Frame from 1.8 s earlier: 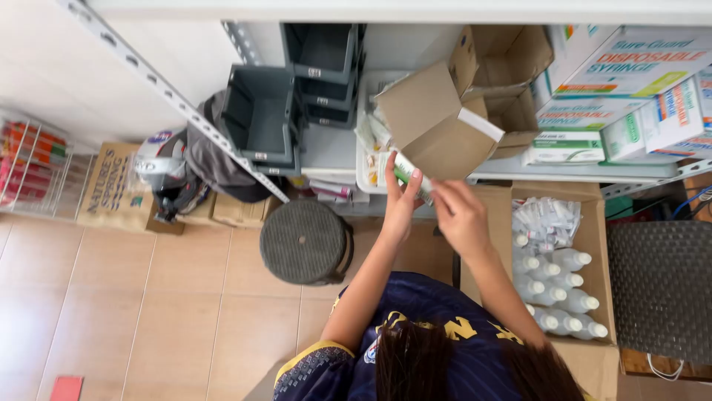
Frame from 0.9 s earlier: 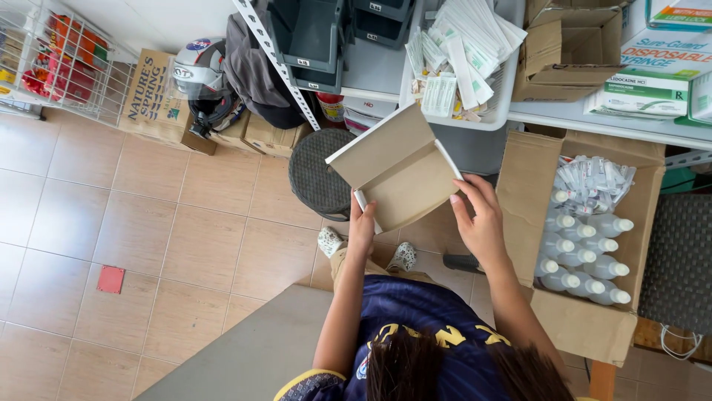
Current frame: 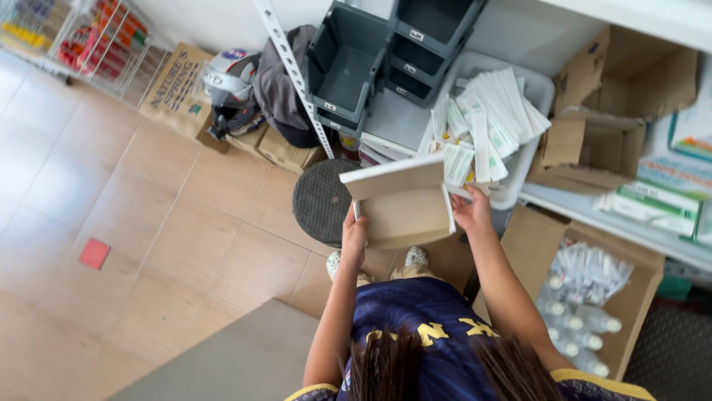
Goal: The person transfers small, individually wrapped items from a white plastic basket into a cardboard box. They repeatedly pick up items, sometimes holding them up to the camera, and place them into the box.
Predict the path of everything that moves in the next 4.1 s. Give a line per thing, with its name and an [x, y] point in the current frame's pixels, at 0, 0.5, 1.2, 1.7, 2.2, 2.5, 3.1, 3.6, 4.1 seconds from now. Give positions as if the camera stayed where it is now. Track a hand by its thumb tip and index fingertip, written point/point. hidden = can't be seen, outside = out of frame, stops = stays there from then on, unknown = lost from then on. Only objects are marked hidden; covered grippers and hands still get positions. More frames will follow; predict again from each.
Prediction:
green and white cardboard box with lid: [403, 208] [414, 235] [338, 236] [324, 224] [310, 200] [303, 188] [283, 222] [248, 233] [285, 220]
white plastic basket of packets: [486, 130] [445, 147] [350, 169] [332, 166] [335, 151] [324, 160] [248, 192] stops
left hand: [366, 219]/[360, 193] [378, 218]/[380, 200] [321, 206]/[333, 198] [298, 214]/[296, 202] [277, 194]/[286, 197] [272, 186]/[285, 191] [257, 222]/[260, 225] [243, 243]/[212, 224] [271, 217]/[262, 201]
right hand: [469, 185]/[463, 182] [458, 204]/[438, 197] [404, 256]/[407, 249] [389, 215]/[392, 212] [392, 189]/[398, 182] [379, 202]/[388, 198] [324, 211]/[326, 202] [270, 226]/[273, 207] [324, 224]/[329, 212]

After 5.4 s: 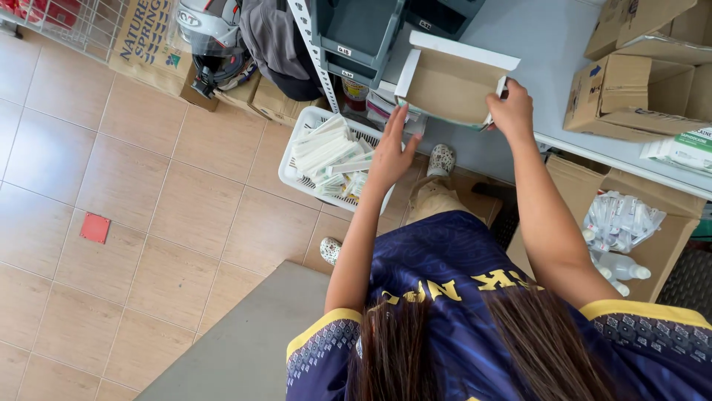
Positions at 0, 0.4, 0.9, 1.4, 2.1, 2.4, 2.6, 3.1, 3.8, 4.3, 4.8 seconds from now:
green and white cardboard box with lid: [454, 87] [455, 84] [455, 84] [456, 104] [359, 185] [337, 197] [328, 191] [339, 195] [324, 189] [331, 200] [327, 229]
left hand: [418, 136]/[403, 104] [420, 147]/[409, 120] [370, 187]/[365, 180] [425, 149]/[411, 140] [338, 195]/[345, 184] [312, 212]/[304, 199] [315, 209]/[306, 199] [325, 207]/[295, 201] [303, 215]/[286, 217] [305, 234]/[278, 227] [288, 275]/[286, 271]
right hand: [492, 94]/[492, 87] [486, 95]/[501, 78] [389, 168]/[382, 163] [498, 98]/[498, 85] [382, 158]/[372, 158] [365, 180]/[365, 140] [354, 202]/[344, 171] [361, 188]/[351, 181] [352, 201]/[352, 157] [367, 201]/[340, 166] [350, 218]/[325, 193]

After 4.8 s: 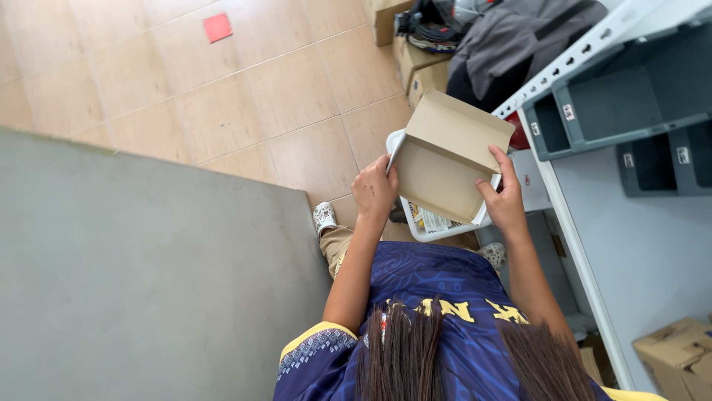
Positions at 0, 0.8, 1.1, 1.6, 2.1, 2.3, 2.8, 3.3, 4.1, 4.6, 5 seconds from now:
green and white cardboard box with lid: [447, 170] [387, 180] [456, 192] [613, 261] [645, 220] [652, 221] [630, 222] [644, 231] stops
long white and green wrapped packet: hidden hidden hidden hidden hidden hidden hidden hidden [486, 197] [523, 208] [595, 206]
left hand: [391, 163]/[391, 159] [335, 190]/[331, 192] [414, 190]/[407, 161] [596, 218]/[621, 199] [613, 205]/[610, 167] [614, 209]/[601, 170] [613, 201]/[598, 174] [596, 195]/[574, 179] [472, 200]/[469, 198] [488, 200]/[502, 192] [577, 244]/[571, 256]
right hand: [478, 181]/[488, 146] [417, 159]/[417, 136] [499, 182]/[507, 168] [664, 298]/[702, 296] [706, 246]/outside outside [695, 247]/[704, 249] [711, 249]/outside [500, 217]/[512, 212] [551, 214]/[554, 202] [582, 220]/[576, 222]

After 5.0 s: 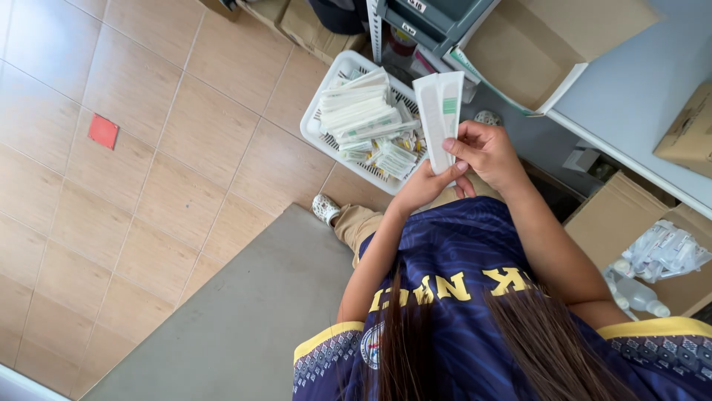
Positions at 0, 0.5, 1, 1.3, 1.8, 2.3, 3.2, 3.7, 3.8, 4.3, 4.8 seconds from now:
long white and green wrapped packet: [449, 117] [474, 112] [458, 107] [469, 130] [476, 135] [539, 119] [538, 35] [551, 45] stops
long white and green wrapped packet: [431, 123] [413, 117] [375, 137] stops
left hand: [463, 164]/[469, 173] [437, 172]/[436, 166] [424, 187]/[416, 158] [409, 178]/[405, 167] [392, 184]/[391, 172] [497, 124]/[495, 109] [498, 100]/[514, 75] [410, 153]/[414, 139] [415, 158]/[418, 141] [419, 138]/[418, 128] [382, 134]/[380, 130]
right hand: [448, 144]/[445, 146] [477, 139]/[474, 136] [456, 148]/[454, 141] [500, 156]/[498, 152] [562, 152]/[575, 163] [615, 140]/[618, 135] [577, 72]/[581, 48] [436, 147]/[435, 125] [430, 158]/[426, 137] [443, 158]/[439, 143] [408, 152]/[409, 120]

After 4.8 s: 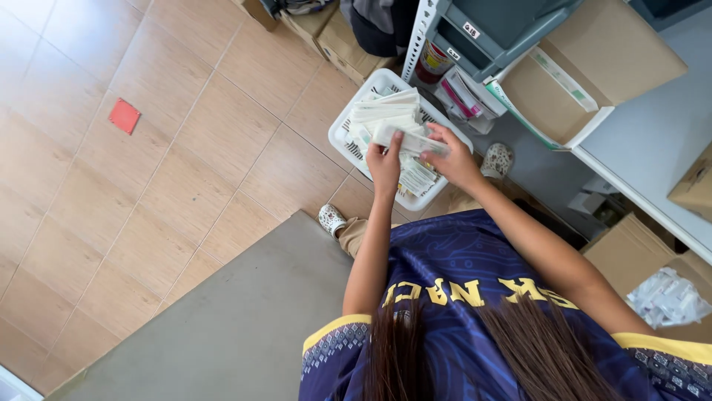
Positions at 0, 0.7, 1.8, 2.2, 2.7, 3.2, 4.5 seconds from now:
long white and green wrapped packet: [412, 141] [423, 175] [573, 190] [611, 99] [618, 78] [676, 92] [676, 92]
long white and green wrapped packet: hidden [406, 175] [483, 120] [552, 119] [531, 127] [579, 116] [577, 85]
long white and green wrapped packet: hidden [406, 183] [476, 128] [547, 124] [531, 142] [532, 146] [564, 133]
left hand: [399, 134]/[396, 131] [417, 164]/[416, 159] [501, 136]/[499, 142] [554, 134]/[556, 116] [542, 125]/[547, 112] [559, 142]/[563, 129] [548, 142]/[560, 117]
right hand: [421, 155]/[427, 124] [439, 170]/[439, 161] [567, 197]/[565, 188] [603, 123]/[598, 123] [604, 107]/[605, 104] [572, 155]/[572, 148] [598, 107]/[606, 109]

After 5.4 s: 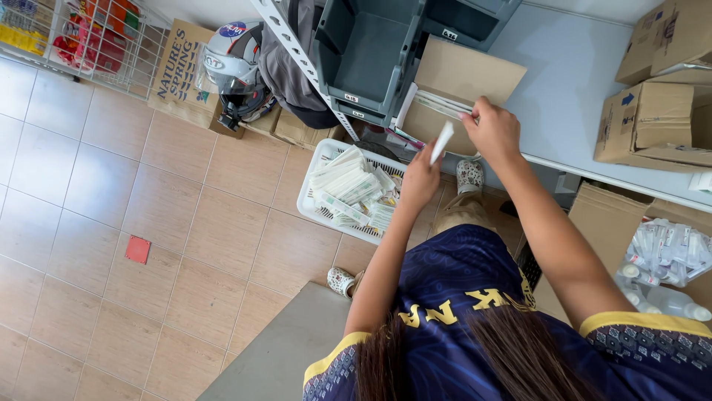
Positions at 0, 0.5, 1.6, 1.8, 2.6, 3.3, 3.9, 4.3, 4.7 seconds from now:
long white and green wrapped packet: [342, 207] [342, 207] [342, 207] [342, 207] [326, 228] [462, 137] [465, 115] hidden hidden
long white and green wrapped packet: [439, 146] [459, 159] [437, 113] [435, 115] hidden hidden hidden hidden hidden
left hand: [439, 156]/[438, 137] [470, 166]/[460, 178] [434, 172]/[437, 147] [398, 184]/[394, 165] [350, 238]/[350, 237] [423, 175]/[416, 154] [461, 164]/[461, 156] [440, 173]/[442, 159] [361, 227]/[357, 223]
right hand: [461, 115]/[478, 118] [473, 147]/[467, 138] [457, 118]/[451, 105] [429, 130]/[431, 124] [379, 239]/[374, 232] [483, 145]/[481, 142] [476, 125]/[473, 120] [448, 137]/[456, 133] [378, 210]/[374, 200]

